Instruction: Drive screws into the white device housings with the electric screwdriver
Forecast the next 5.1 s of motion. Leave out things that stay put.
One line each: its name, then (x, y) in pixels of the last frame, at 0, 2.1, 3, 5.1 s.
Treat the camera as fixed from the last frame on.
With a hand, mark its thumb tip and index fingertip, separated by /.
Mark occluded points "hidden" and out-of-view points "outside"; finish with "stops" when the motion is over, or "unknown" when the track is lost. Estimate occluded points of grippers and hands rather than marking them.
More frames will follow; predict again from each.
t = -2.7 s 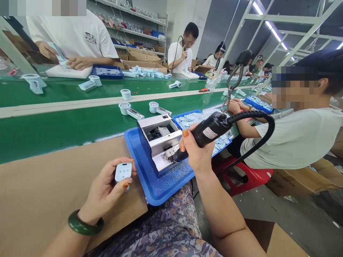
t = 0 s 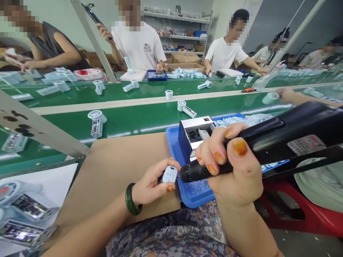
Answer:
left hand: (174, 185)/(179, 172) (176, 194)/(182, 178) (179, 196)/(185, 175) unknown

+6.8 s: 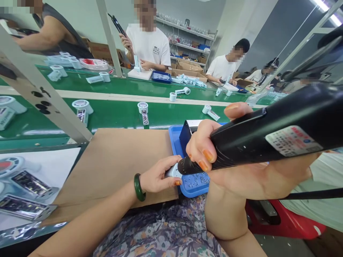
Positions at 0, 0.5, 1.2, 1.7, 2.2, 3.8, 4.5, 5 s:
black electric screwdriver: (257, 137) (261, 140) (253, 116) (264, 137) (278, 146) (244, 137) stops
white device housing: (173, 171) (173, 170) (176, 172) (174, 171) (175, 172) (187, 109) stops
white device housing: (144, 113) (144, 113) (144, 113) (144, 113) (144, 113) hidden (177, 157) (180, 161)
left hand: (182, 183)/(181, 174) (179, 180)/(179, 172) (187, 186)/(189, 171) (180, 181)/(183, 170) (180, 182)/(181, 173) unknown

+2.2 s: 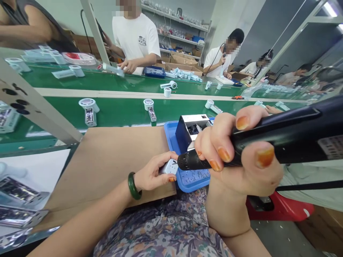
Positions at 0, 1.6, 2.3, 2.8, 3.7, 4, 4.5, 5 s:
black electric screwdriver: (273, 137) (240, 130) (240, 130) (240, 130) (233, 129) (278, 147) (254, 143) (259, 146)
white device housing: (169, 168) (182, 103) stops
white device housing: (150, 109) hidden (175, 150) (178, 153) (183, 152) (189, 153) (188, 149) (190, 151)

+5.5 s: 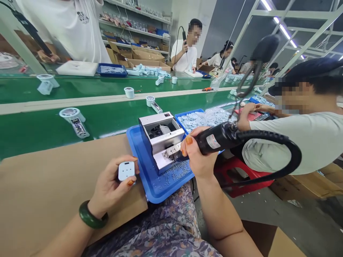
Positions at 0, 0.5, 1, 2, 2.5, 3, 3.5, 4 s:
black electric screwdriver: (209, 141) (242, 147) (217, 150) (221, 138) (214, 137) (219, 144) (205, 134) (191, 124)
white device housing: (127, 172) (141, 176) (141, 178) (132, 171) (134, 174) (141, 178) (141, 179) (137, 177)
small pale blue end cap: (126, 171) (144, 175) (144, 176) (133, 169) (136, 173) (144, 177) (144, 177) (140, 176)
left hand: (134, 173)/(136, 162) (149, 180)/(149, 167) (151, 184)/(152, 168) (140, 173)/(141, 163) (144, 176)/(145, 165) (151, 185)/(152, 169) (151, 187)/(152, 171) (149, 187)/(152, 166)
right hand: (185, 136)/(191, 138) (219, 133)/(221, 138) (171, 144)/(189, 144) (198, 132)/(202, 133) (194, 131)/(199, 135) (172, 141)/(190, 138) unknown

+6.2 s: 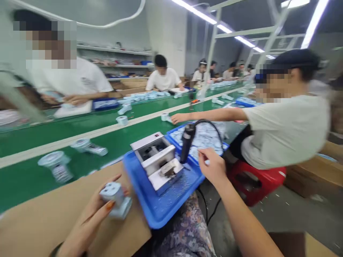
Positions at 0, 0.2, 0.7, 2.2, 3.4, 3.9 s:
black electric screwdriver: (187, 143) (187, 143) (187, 143) (190, 147) (126, 138) (206, 147)
white device housing: hidden (112, 205) (96, 212) (112, 202) (113, 205) (126, 200)
small pale blue end cap: (207, 162) (145, 201) (121, 202) (114, 202) (137, 202) (135, 197)
right hand: (198, 156)/(194, 158) (161, 195)/(149, 194) (129, 209)/(118, 199) (169, 150)/(177, 151) (61, 148)/(113, 157) (184, 144)/(193, 145)

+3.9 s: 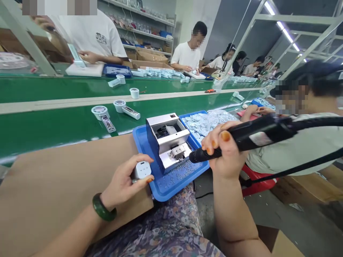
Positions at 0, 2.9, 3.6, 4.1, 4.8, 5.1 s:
black electric screwdriver: (244, 138) (202, 129) (202, 129) (202, 129) (205, 127) (237, 140)
white device housing: (142, 171) (121, 108) (94, 112) stops
white device housing: (103, 119) hidden (120, 192) (102, 196) (135, 176) (143, 173)
small pale blue end cap: hidden hidden (142, 174) (124, 173) (131, 172) (139, 172)
left hand: (150, 174)/(149, 163) (136, 121)/(135, 119) (119, 191)/(140, 174) (120, 182)/(140, 156) (135, 174)/(137, 163) (145, 178)/(145, 164)
right hand: (220, 129)/(224, 133) (201, 141)/(204, 139) (157, 174)/(144, 183) (137, 180)/(122, 182) (200, 126)/(196, 115) (221, 141)/(223, 136)

